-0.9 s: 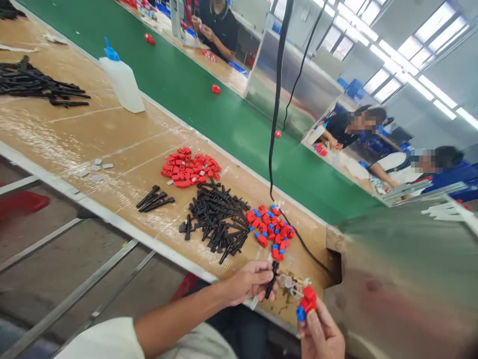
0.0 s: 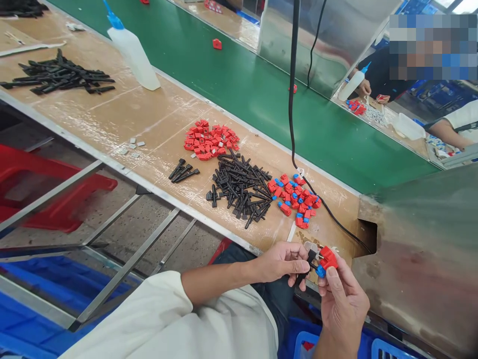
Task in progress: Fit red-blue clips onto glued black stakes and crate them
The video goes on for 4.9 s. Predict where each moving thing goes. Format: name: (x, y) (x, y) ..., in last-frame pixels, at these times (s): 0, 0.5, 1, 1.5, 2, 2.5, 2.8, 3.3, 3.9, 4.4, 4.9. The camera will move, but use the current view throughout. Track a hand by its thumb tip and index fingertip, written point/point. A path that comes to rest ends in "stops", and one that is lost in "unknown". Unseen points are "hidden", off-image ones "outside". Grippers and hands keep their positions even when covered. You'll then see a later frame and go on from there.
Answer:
black plastic stake: (305, 266) (302, 260) (303, 258) (307, 274) (310, 283) (318, 323) outside outside outside outside outside
red and blue clip: (326, 261) (316, 258) (311, 258) (309, 283) (311, 294) (320, 339) outside outside outside outside outside
left hand: (313, 268)/(304, 266) (309, 265)/(298, 263) (306, 264)/(291, 263) (299, 277)/(291, 273) (304, 306)/(316, 279) (302, 328)/(299, 314) (274, 327)/(294, 314) (281, 352)/(298, 339) outside/(308, 353) outside (344, 328)/(343, 308)
right hand: (328, 267)/(330, 254) (315, 264)/(318, 250) (308, 265)/(312, 251) (305, 290)/(310, 265) (306, 296)/(312, 272) (303, 321)/(305, 304) (281, 348)/(294, 328) outside/(295, 347) outside outside outside

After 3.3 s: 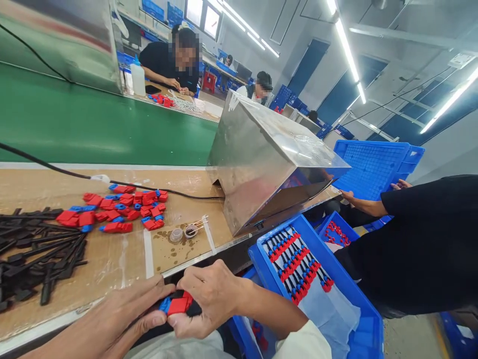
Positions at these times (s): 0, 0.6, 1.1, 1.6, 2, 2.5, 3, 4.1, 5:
black plastic stake: (176, 295) (184, 286) (181, 288) (186, 239) (169, 236) (153, 242) (224, 252) (315, 280) (323, 283)
red and blue clip: (176, 304) (185, 293) (183, 296) (197, 251) (178, 250) (162, 255) (231, 264) (321, 290) (329, 292)
left hand: (151, 316)/(175, 289) (161, 311)/(181, 287) (162, 313)/(184, 289) (153, 244)/(181, 235) (173, 234)/(207, 227) (157, 235)/(188, 231) (218, 262)/(228, 257) (265, 295)/(263, 303) outside
right hand: (164, 322)/(179, 295) (173, 314)/(185, 294) (170, 319)/(182, 297) (207, 241)/(193, 260) (199, 238)/(184, 255) (180, 256)/(180, 243) (217, 277)/(220, 261) (319, 293)/(319, 286) (278, 277)/(273, 276)

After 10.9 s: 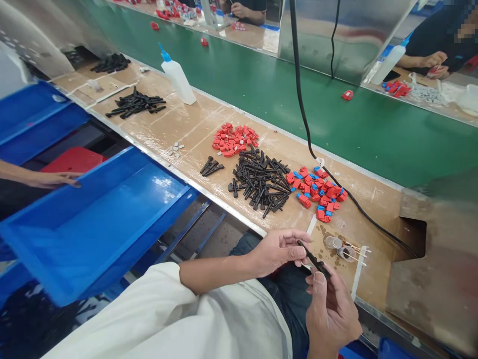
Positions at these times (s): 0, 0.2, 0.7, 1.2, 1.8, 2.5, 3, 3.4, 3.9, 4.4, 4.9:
black plastic stake: (314, 260) (311, 258) (308, 250) (308, 254) (310, 262) (315, 258) (324, 262) (324, 262) (323, 262) (321, 257) (320, 261)
cotton swab: hidden hidden (352, 258) (352, 261) (352, 274) (360, 269) (370, 290) (346, 292) (335, 288) (332, 289) (331, 284)
left hand: (307, 253)/(314, 242) (313, 259)/(317, 259) (312, 244)/(312, 252) (312, 254)/(311, 255) (318, 276)/(310, 262) (322, 263)/(317, 259) (330, 268)/(326, 264) (329, 267)/(327, 265) (331, 269)/(325, 271) (326, 266)/(322, 268) (325, 271)/(319, 275)
right hand: (315, 274)/(320, 265) (310, 275)/(314, 265) (358, 260)/(362, 260) (354, 259)/(349, 253) (354, 274)/(344, 264) (373, 271)/(363, 270) (379, 293)/(375, 289) (349, 297)/(347, 290) (333, 292)/(329, 284) (332, 296)/(329, 286) (335, 289)/(330, 283)

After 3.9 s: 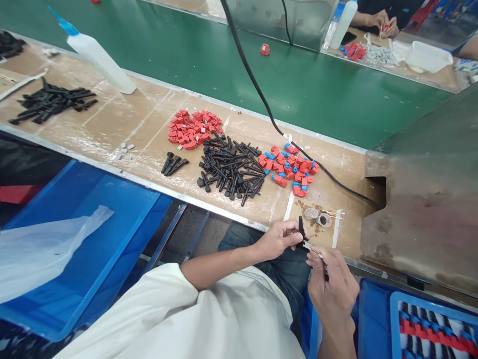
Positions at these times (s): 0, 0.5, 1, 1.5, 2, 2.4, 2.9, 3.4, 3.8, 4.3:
black plastic stake: (302, 231) (300, 228) (299, 232) (296, 229) (293, 230) (289, 230) (272, 221) (262, 214) (274, 225) (283, 228)
cotton swab: (314, 251) (311, 253) (311, 249) (302, 256) (340, 259) (332, 222) hidden hidden hidden hidden
red and blue clip: hidden hidden hidden hidden hidden hidden (295, 188) (279, 180) (293, 236) (294, 245)
left hand: (308, 236)/(306, 238) (304, 234)/(303, 237) (302, 239)/(301, 244) (303, 235)/(299, 239) (295, 233)/(297, 235) (290, 231)/(292, 234) (272, 220)/(276, 223) (262, 213)/(267, 216) (274, 221)/(276, 226) (288, 227)/(280, 232)
right hand: (313, 255)/(308, 249) (313, 259)/(308, 251) (315, 252)/(310, 249) (303, 260)/(297, 257) (342, 260)/(342, 258) (335, 222)/(333, 221) (312, 199)/(313, 191) (278, 183)/(281, 182) (296, 236)/(291, 232) (294, 248)/(295, 234)

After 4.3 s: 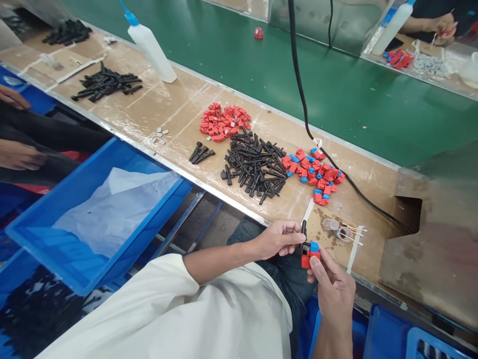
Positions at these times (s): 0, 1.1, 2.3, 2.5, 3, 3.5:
black plastic stake: (303, 236) (300, 234) (295, 240) (295, 244) (307, 249) (298, 262)
red and blue clip: (311, 256) (299, 249) (297, 263) (297, 267) (314, 271) (303, 288)
left hand: (310, 237)/(298, 240) (307, 238)/(296, 236) (287, 249)/(302, 258) (288, 253)/(301, 262) (299, 255)/(322, 265) (304, 273)/(312, 284)
right hand: (310, 260)/(312, 245) (297, 253)/(296, 244) (287, 254)/(302, 257) (288, 257)/(303, 263) (323, 264)/(297, 270) (321, 293)/(295, 276)

